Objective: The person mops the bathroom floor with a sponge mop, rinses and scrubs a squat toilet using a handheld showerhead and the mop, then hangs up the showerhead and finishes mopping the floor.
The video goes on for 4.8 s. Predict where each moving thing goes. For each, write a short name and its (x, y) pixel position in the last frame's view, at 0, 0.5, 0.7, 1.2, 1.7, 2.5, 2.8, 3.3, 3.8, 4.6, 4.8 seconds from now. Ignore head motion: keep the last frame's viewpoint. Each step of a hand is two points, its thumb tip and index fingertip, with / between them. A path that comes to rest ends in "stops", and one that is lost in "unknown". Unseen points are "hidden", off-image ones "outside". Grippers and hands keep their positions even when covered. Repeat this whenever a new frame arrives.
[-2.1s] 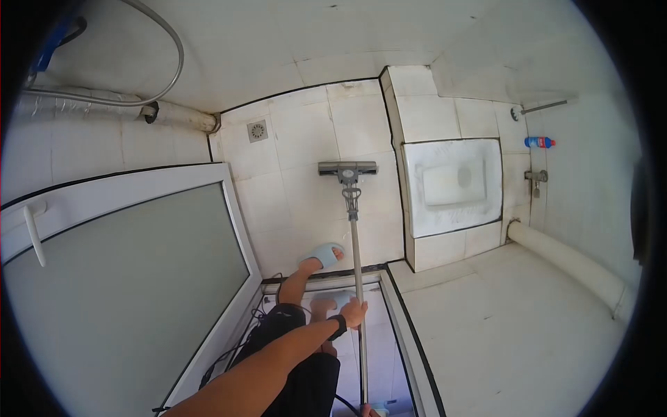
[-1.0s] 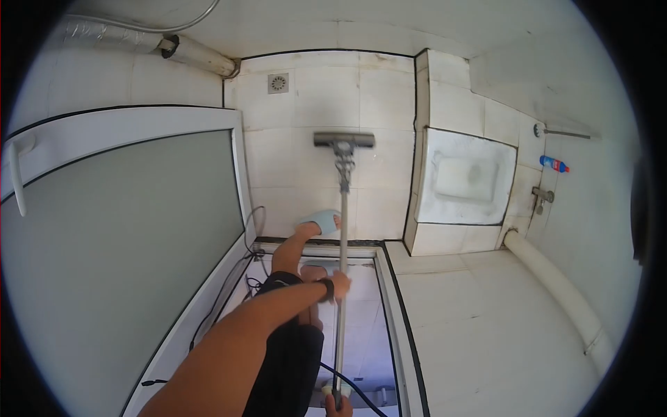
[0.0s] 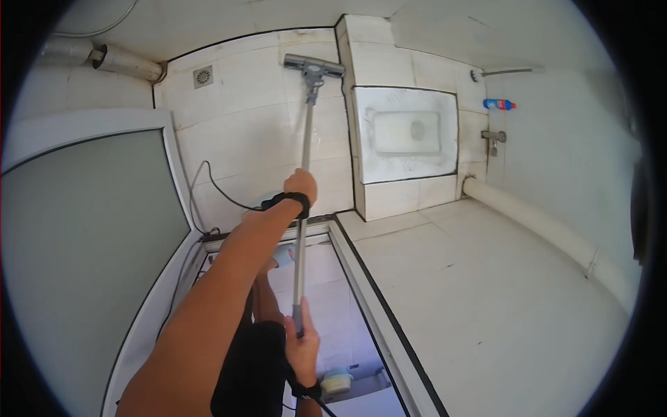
sponge mop with metal pole: (306, 151) (309, 256) (308, 276) (316, 252) (303, 270) (317, 315) (299, 319) (291, 317) (282, 284) (219, 279) (204, 282)
left hand: (308, 180)/(302, 180) (303, 289)/(297, 280) (306, 305)/(298, 302) (312, 271)/(303, 270) (297, 298)/(289, 293) (318, 316)/(313, 298) (340, 305)/(325, 306) (369, 317)/(344, 312) (353, 274)/(333, 271) (304, 274)/(285, 265) (288, 279)/(272, 270)
right hand: (289, 318)/(306, 302) (290, 394)/(302, 383) (290, 400)/(301, 390) (293, 372)/(303, 362) (284, 393)/(294, 382) outside outside outside outside/(301, 405) (210, 416)/(225, 410) outside

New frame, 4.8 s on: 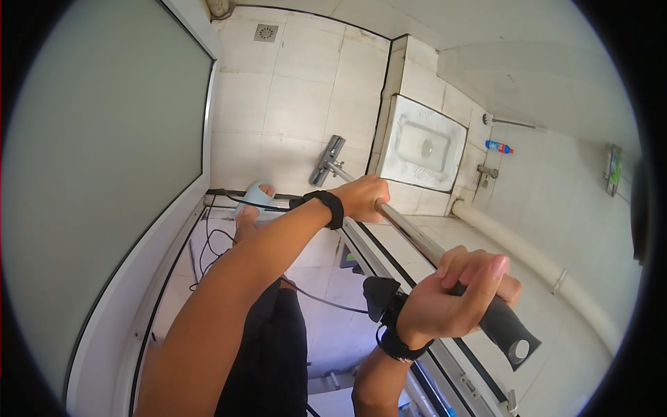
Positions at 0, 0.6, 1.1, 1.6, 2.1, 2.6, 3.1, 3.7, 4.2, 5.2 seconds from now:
sponge mop with metal pole: (348, 178) (367, 234) (341, 281) (334, 268) (340, 224) (352, 163) (337, 190) (324, 260) (317, 188) (303, 217)
left hand: (378, 213)/(367, 200) (369, 275)/(368, 268) (335, 323)/(337, 320) (336, 327)/(337, 327) (339, 275)/(348, 268) (339, 201)/(337, 183) (335, 255)/(326, 248) (343, 341)/(333, 336) (325, 240)/(318, 238) unknown
right hand: (502, 262)/(481, 277) (438, 385)/(433, 383) (350, 406)/(349, 395) (340, 386)/(346, 379) (339, 343)/(342, 336) (343, 266)/(348, 257) (330, 317)/(335, 309) (342, 385)/(346, 377) (327, 300)/(331, 291) unknown

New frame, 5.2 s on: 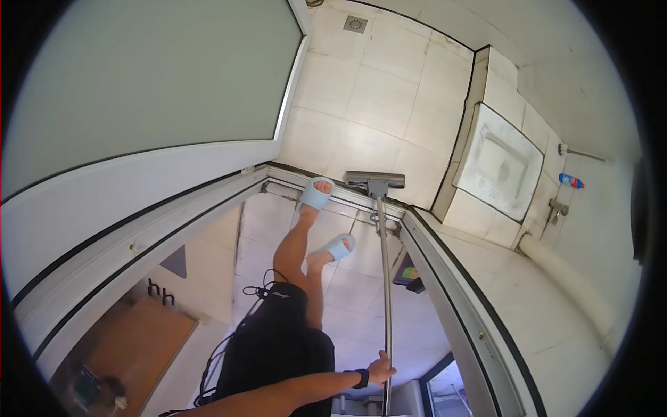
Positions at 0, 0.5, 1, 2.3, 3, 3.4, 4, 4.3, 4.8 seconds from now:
sponge mop with metal pole: (369, 198) (359, 214) (336, 159) (383, 228) (446, 90) (434, 103) (396, 225) (434, 214) (420, 199)

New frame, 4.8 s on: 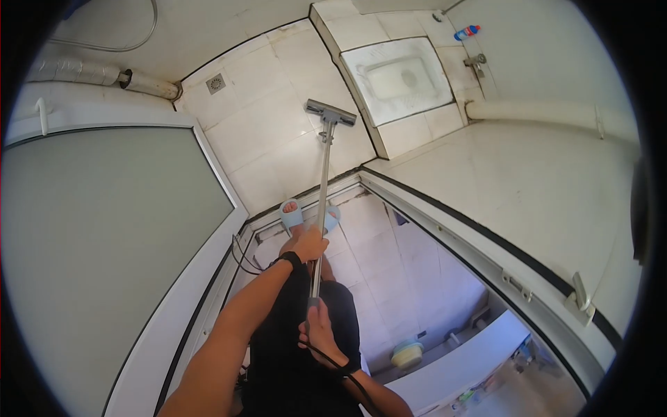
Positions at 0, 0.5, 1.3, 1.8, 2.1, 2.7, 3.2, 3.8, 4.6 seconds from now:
sponge mop with metal pole: (324, 182) (339, 293) hidden hidden hidden hidden hidden hidden outside
left hand: (325, 241)/(318, 236) (363, 284)/(352, 284) (446, 271)/(439, 280) (486, 187)/(474, 202) (347, 108)/(351, 121) (261, 67)/(264, 75) (204, 51)/(208, 54) (233, 29)/(233, 22) outside
right hand: (311, 307)/(313, 298) (375, 361)/(377, 347) (441, 399)/(500, 384) (629, 238)/(610, 255) unknown

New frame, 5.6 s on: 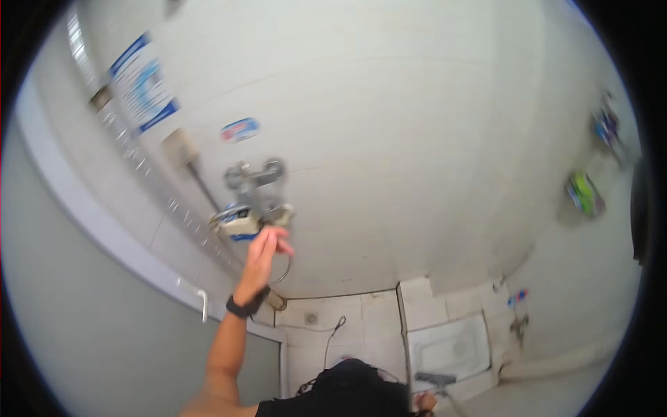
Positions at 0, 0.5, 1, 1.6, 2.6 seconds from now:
chrome handheld showerhead: (253, 206) (238, 205) (248, 204) (247, 224) (372, 301)
left hand: (273, 234)/(286, 236) (235, 216)/(230, 205) (242, 209)/(241, 200) (241, 235)/(237, 230) (327, 278)/(330, 276)
right hand: (418, 396)/(419, 398) (405, 388)/(403, 392) (389, 396)/(389, 397) (388, 376)/(387, 376) (355, 320)/(363, 318)

